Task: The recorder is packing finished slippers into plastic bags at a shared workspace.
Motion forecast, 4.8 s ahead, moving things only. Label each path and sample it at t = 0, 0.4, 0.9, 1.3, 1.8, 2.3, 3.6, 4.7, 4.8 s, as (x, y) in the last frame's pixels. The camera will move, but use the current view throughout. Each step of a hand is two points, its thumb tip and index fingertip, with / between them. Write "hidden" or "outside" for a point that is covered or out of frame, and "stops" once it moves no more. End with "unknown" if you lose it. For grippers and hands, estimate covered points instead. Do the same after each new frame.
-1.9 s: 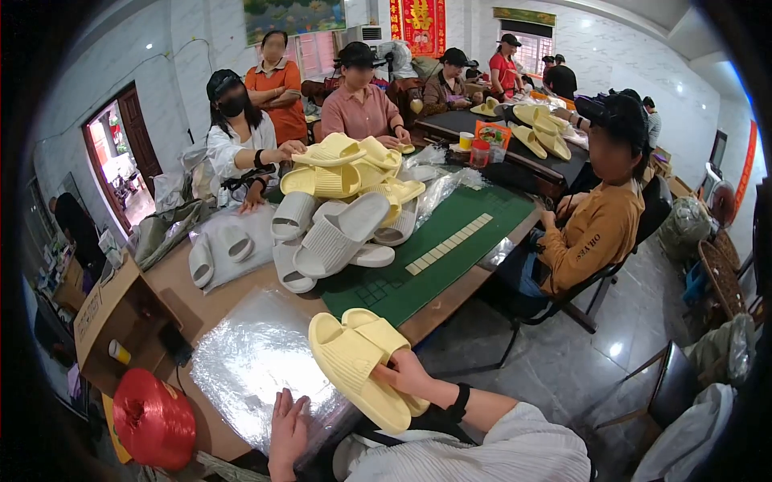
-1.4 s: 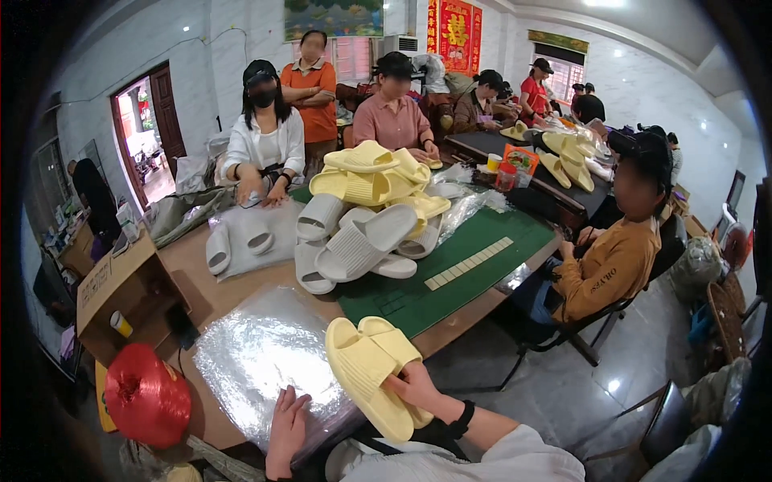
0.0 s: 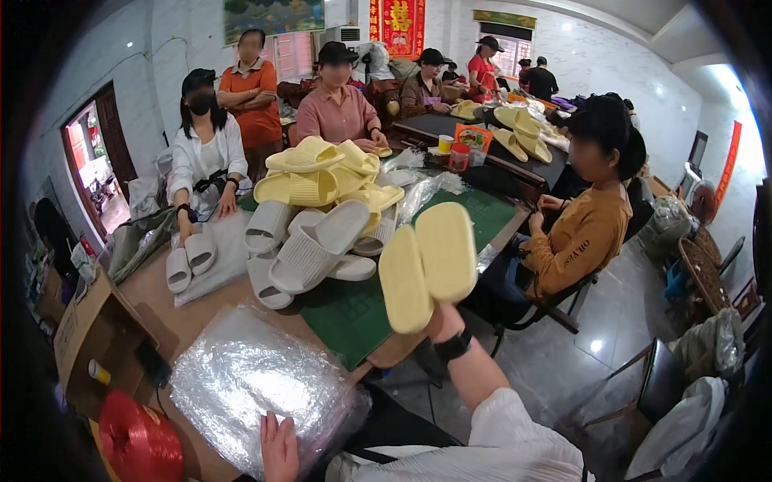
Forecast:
pair of yellow slippers: (427, 265) (405, 328) (409, 333) (410, 332) (402, 305) (394, 342) (368, 363) (346, 421) (346, 423)
left hand: (293, 436)/(289, 422) (290, 437)/(286, 422) (290, 437)/(287, 423) (294, 435)/(291, 421) (293, 436)/(290, 422) (294, 435)/(290, 420) (292, 432)/(290, 420) (269, 419)/(269, 403) (269, 419)/(270, 403)
right hand: (442, 280)/(407, 277) (426, 337)/(394, 332) (420, 369)/(395, 352) (414, 365)/(396, 348) (408, 355)/(389, 339) (405, 379)/(384, 363) (381, 385)/(361, 371) (366, 422)/(347, 403) (366, 427)/(346, 408)

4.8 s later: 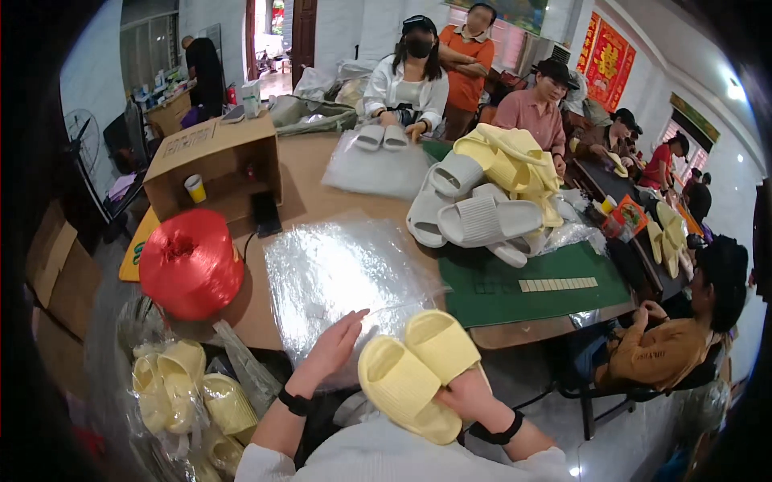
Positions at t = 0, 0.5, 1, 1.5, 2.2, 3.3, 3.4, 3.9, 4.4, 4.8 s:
pair of yellow slippers: (420, 371) (581, 302) (498, 337) (565, 293) (436, 349) (389, 313) (385, 300) (365, 288) stops
clear plastic bag: (346, 296) (346, 296) (346, 296) (346, 296) (345, 292) (366, 307) (368, 302) (354, 299) stops
left hand: (359, 326)/(366, 314) (364, 349)/(371, 341) (352, 347)/(361, 343) (353, 345)/(363, 340) (358, 337)/(367, 327) (414, 391)/(439, 372) (414, 391)/(440, 372) (348, 373)/(359, 348) (330, 359)/(323, 359) (313, 357)/(316, 356)
right hand: (433, 385)/(432, 359) (524, 343)/(523, 322) (491, 384)/(495, 365) (545, 324)/(547, 303) (439, 370)/(444, 343) (410, 336)/(401, 335) (387, 312)/(389, 308) (359, 317)/(373, 291) (468, 323)/(462, 333) (445, 335)/(441, 338)

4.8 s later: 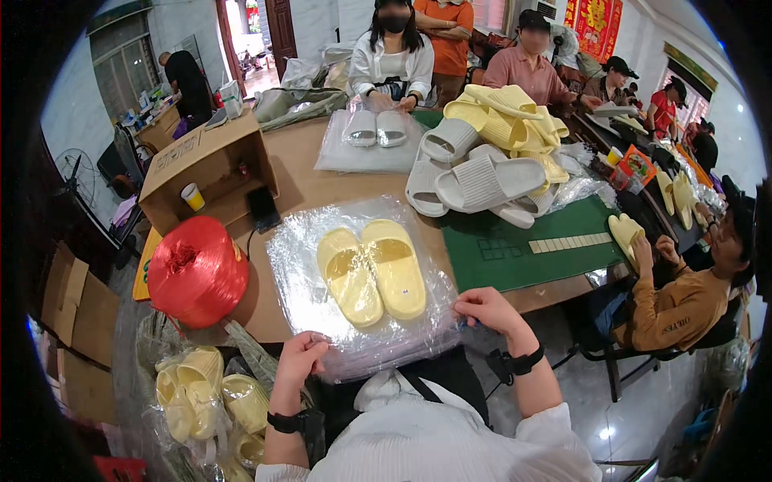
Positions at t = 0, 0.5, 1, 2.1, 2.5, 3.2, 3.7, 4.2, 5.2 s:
clear plastic bag: (365, 283) (363, 278) (360, 273) (361, 271) (359, 271) (359, 270) (362, 268) stops
left hand: (325, 344)/(328, 343) (324, 338)/(326, 330) (374, 325)/(369, 296) (344, 310)/(300, 291) (340, 300)/(323, 297) (346, 293)/(324, 284) (348, 305)/(320, 297) (352, 299)/(355, 287) (374, 338)/(368, 311)
right hand: (456, 306)/(453, 310) (453, 307)/(447, 299) (390, 317)/(394, 285) (402, 312)/(419, 278) (399, 312)/(417, 277) (400, 313)/(419, 278) (401, 310)/(420, 275) (404, 311)/(422, 278) (396, 324)/(400, 307)

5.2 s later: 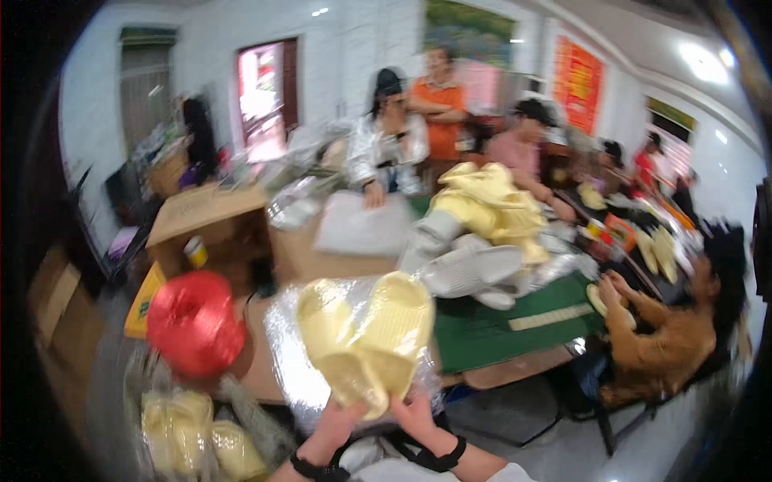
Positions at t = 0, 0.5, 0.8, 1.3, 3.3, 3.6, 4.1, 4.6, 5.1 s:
pair of yellow slippers: (364, 337) (147, 415) (183, 453) (248, 417) stops
clear plastic bag: (364, 340) (149, 417) (184, 455) (248, 415) stops
pair of gray slippers: (470, 270) hidden hidden hidden (418, 223) (405, 260) (375, 335) (376, 333) (377, 345)
left hand: (368, 403)/(364, 380) (186, 458)/(174, 437) outside/(184, 467) (201, 451)/(203, 449) (362, 372)/(347, 343) (365, 376)/(350, 345) (357, 375)/(353, 352) (360, 376)/(349, 352) (358, 382)/(351, 355)
right hand: (389, 393)/(394, 379) (402, 393)/(399, 380) (384, 394)/(383, 390) (275, 461)/(260, 442) (439, 212)/(445, 175) (417, 247)/(439, 223) (357, 350)/(364, 319) (368, 334)/(380, 321) (378, 343)/(390, 345)

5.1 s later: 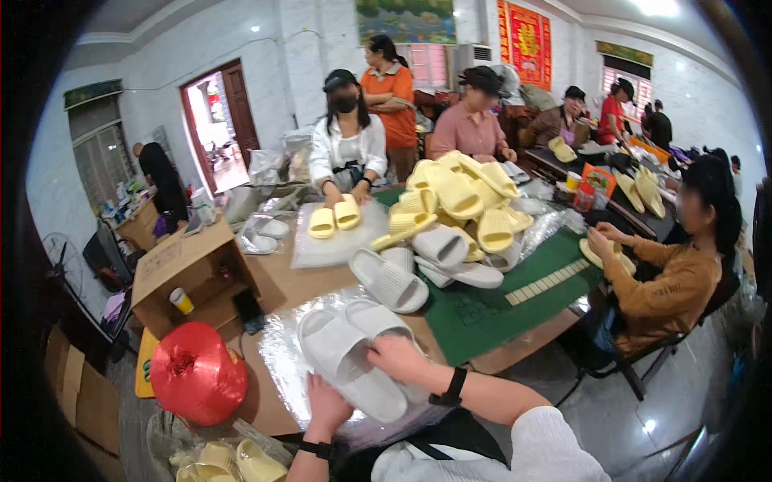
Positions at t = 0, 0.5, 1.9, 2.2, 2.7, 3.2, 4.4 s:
pair of gray slippers: (365, 355) (378, 373) stops
right hand: (365, 354)/(378, 353) (375, 372)/(392, 370) (391, 405)/(392, 371) (390, 403)/(389, 369) (396, 402)/(393, 371) (512, 278)/(542, 265) (382, 380)/(393, 363)

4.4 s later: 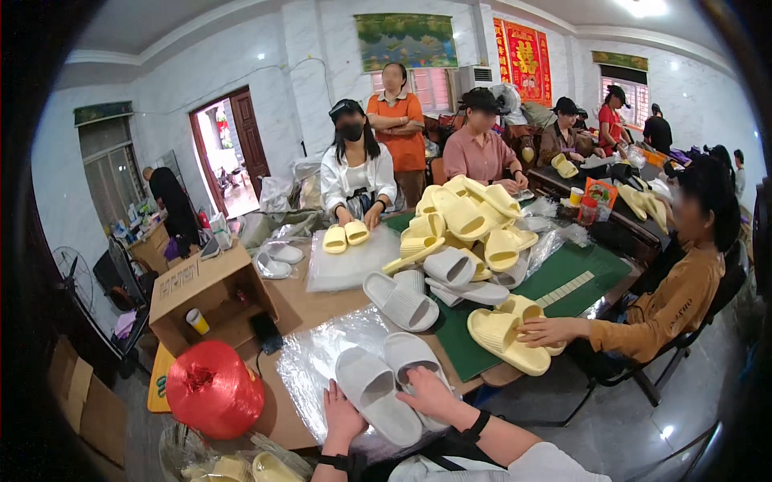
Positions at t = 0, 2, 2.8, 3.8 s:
right hand: (398, 394)/(408, 377) (404, 404)/(411, 380) (405, 405)/(412, 380) (393, 367)/(408, 367)

